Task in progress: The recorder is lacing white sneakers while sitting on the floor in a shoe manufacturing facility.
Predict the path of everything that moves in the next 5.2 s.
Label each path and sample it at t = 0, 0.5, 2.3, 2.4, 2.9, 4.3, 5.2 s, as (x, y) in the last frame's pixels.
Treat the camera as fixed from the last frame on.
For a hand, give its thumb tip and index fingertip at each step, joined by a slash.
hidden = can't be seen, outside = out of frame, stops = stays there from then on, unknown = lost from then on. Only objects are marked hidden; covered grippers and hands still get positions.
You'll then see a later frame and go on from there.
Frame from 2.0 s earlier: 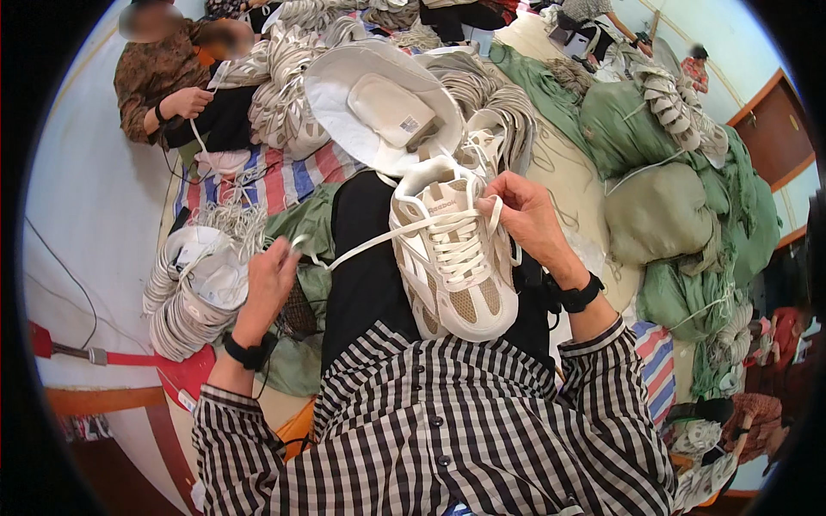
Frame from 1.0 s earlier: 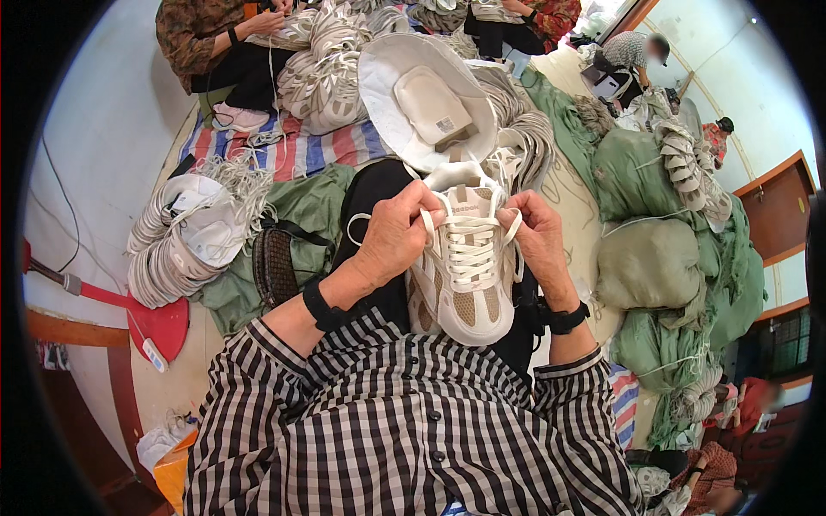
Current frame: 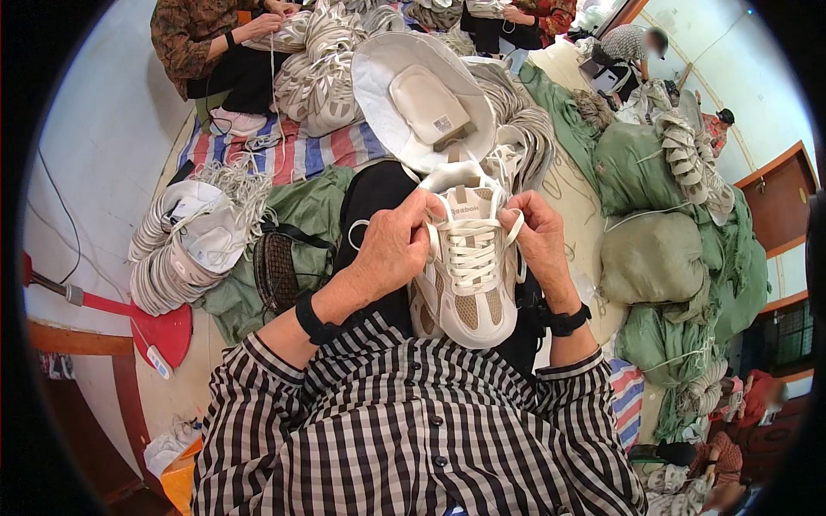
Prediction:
left hand: (418, 225)/(433, 212) (432, 225)/(456, 204) (412, 224)/(408, 222) (414, 228)/(409, 223) (422, 249)/(426, 239) (467, 204)/(466, 202) (319, 208)/(314, 203)
right hand: (500, 211)/(505, 215) (499, 213)/(505, 217) (526, 183)/(519, 174) (549, 172)/(543, 163) (550, 174)/(549, 159) (505, 215)/(505, 211) (557, 183)/(534, 190)

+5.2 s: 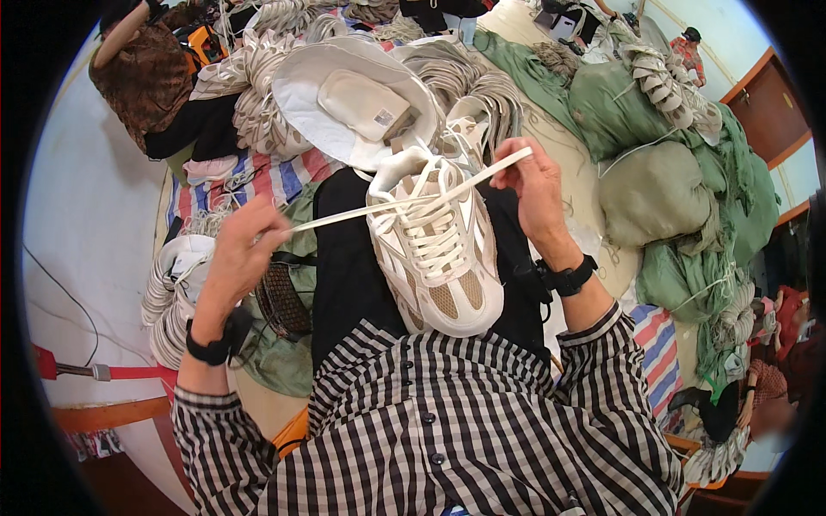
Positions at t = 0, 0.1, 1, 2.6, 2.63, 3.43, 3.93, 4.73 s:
white flat shoelace: (427, 212) (427, 212) (425, 218) (434, 221) stops
left hand: (282, 235)/(276, 233) (248, 255)/(243, 253) (391, 278)/(401, 253) (397, 249)/(403, 236) (397, 247)/(403, 235) (402, 223)/(403, 211) (403, 223)/(401, 213) (411, 231)/(412, 221)
right hand: (513, 143)/(491, 156) (490, 153)/(474, 169) (460, 216)/(453, 209) (474, 217)/(480, 208) (473, 214)/(479, 205) (460, 207)/(458, 198) (458, 219)/(461, 206) (454, 206)/(455, 199)

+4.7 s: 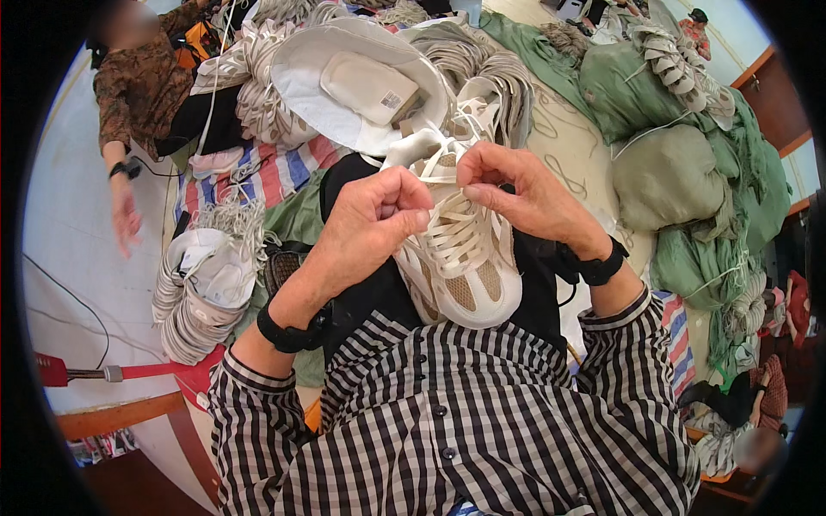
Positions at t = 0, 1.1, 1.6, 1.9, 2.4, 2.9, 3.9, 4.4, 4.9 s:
white and beige sneaker upper: (456, 235) (450, 229) (452, 218) (449, 206) (360, 108) (335, 107) (369, 124) stops
white flat shoelace: (449, 213) (434, 205) (418, 200) (402, 192) (385, 84) hidden hidden hidden hidden
white and beige sneaker upper: hidden hidden hidden hidden (439, 239) (439, 235) (447, 234) (442, 233) (476, 232)
nested stack of laced sneaker uppers: (361, 86) (361, 86) (357, 90) (351, 91) (367, 72) (375, 90) (390, 106) stops
left hand: (422, 219)/(423, 209) (350, 182)/(352, 171) (336, 146)/(329, 139) (348, 136)/(345, 127) (346, 167)/(345, 138) (315, 117)/(315, 127) (417, 171)/(419, 164) (396, 163)/(407, 161) (272, 281)/(275, 283)
right hand: (467, 192)/(468, 185) (507, 198)/(499, 179) (495, 214)/(496, 170) (463, 180)/(453, 133) (428, 116)/(430, 113) (451, 167)/(453, 155) (464, 169)/(451, 167) (462, 160)/(452, 160) (532, 151)/(517, 147)

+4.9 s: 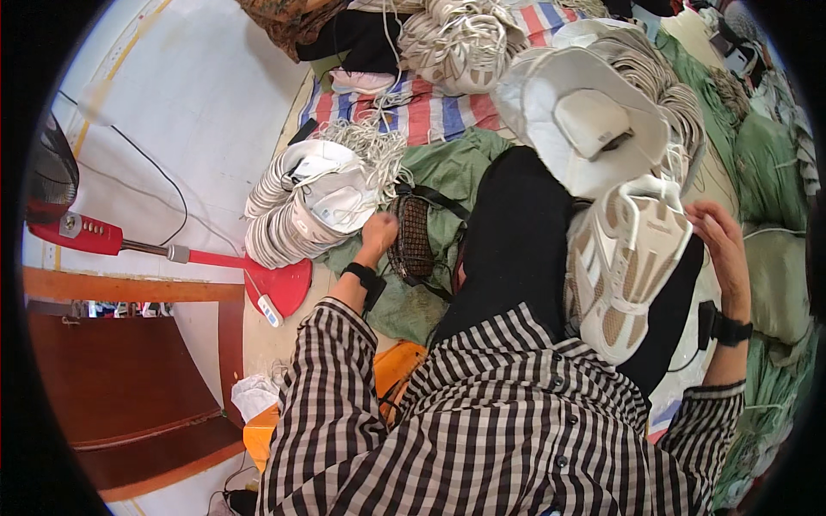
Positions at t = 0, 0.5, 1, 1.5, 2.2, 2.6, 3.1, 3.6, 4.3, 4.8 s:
white and beige sneaker upper: (627, 266) (651, 282) (651, 292) (630, 262) stops
white flat shoelace: hidden hidden (385, 191) (459, 293) (651, 346) (628, 341) (584, 327) (545, 317) (592, 347) (586, 345)
left hand: (394, 220)/(395, 223) (374, 205)/(371, 196) (382, 204)/(380, 195) (534, 375)/(573, 372) (446, 327)/(465, 310) (210, 190)/(221, 170) (183, 201)/(188, 180) (183, 213)/(183, 199) (530, 259)/(535, 214) (592, 280)/(566, 224)
right hand: (706, 216)/(693, 203) (714, 224)/(708, 217) (712, 226)/(707, 220) (706, 301)/(703, 279) (741, 363)/(744, 351) (751, 374)/(754, 364) (740, 364)/(742, 358) (730, 359)/(729, 359) (646, 291)/(650, 288) (640, 296)/(645, 292)

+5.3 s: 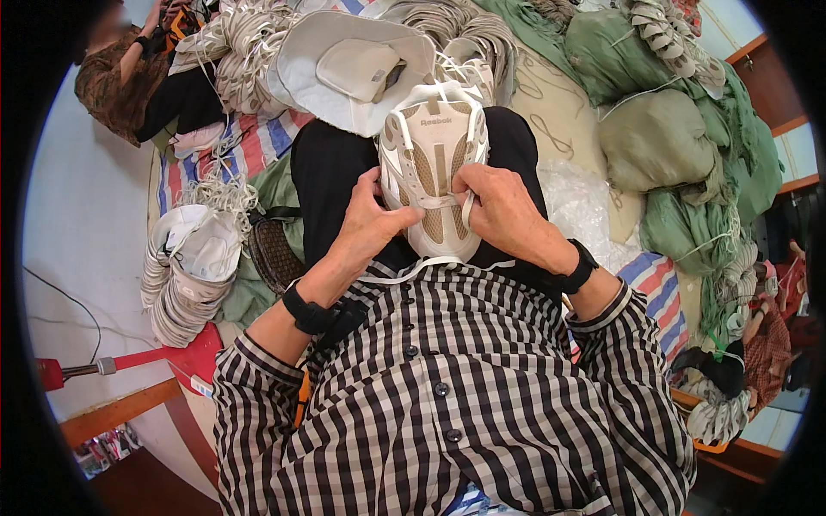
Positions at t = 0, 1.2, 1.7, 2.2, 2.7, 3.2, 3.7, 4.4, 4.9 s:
white flat shoelace: (436, 261) (440, 259) (442, 261) (439, 264) (432, 261) (439, 223) (401, 201) (434, 196) (430, 196)
left hand: (421, 209)/(382, 172) (423, 211)/(386, 173) (426, 211)/(386, 174) (411, 211)/(384, 177) (423, 205)/(424, 194) (422, 200)/(416, 192) (308, 220)/(305, 216) (141, 321)/(137, 322) (216, 247)/(212, 238)
right hand: (475, 195)/(466, 189) (466, 205)/(455, 192) (469, 198)/(471, 187) (459, 199)/(461, 190) (459, 209)/(457, 197) (439, 206)/(442, 195) (447, 186)/(445, 195) (755, 256)/(751, 254) (624, 234)/(622, 223)

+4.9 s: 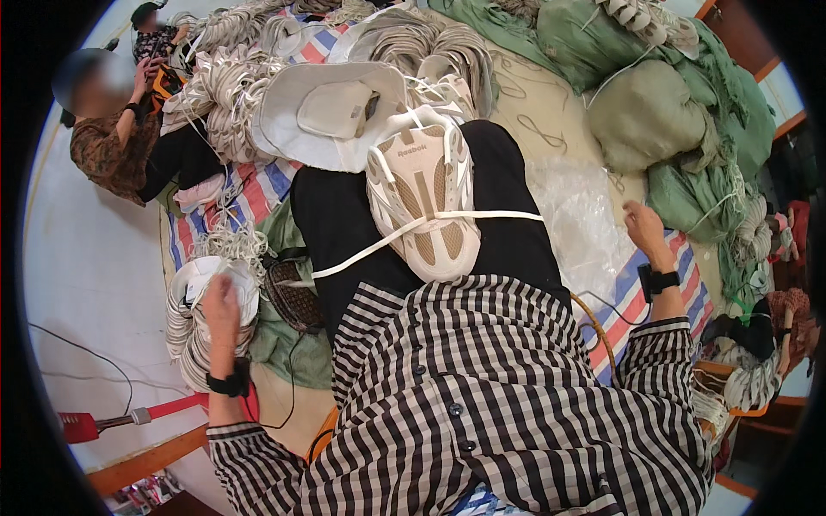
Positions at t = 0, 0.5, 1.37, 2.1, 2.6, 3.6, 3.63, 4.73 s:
white flat shoelace: (431, 217) (428, 219) (404, 216) (428, 217) (453, 213) (429, 219) (430, 220) (438, 223)
left hand: (233, 295)/(229, 287) (355, 266)/(363, 241) (176, 351)/(174, 345) (166, 416)/(168, 417) (177, 442)/(183, 439) (194, 382)/(192, 378) (197, 369)/(196, 364) (404, 236)/(402, 233)
right hand: (627, 218)/(624, 208) (495, 220)/(491, 212) (690, 234)/(686, 231) (722, 294)/(723, 286) (716, 278)/(716, 274) (468, 209)/(470, 207) (468, 211)/(470, 210) (476, 212)/(465, 207)

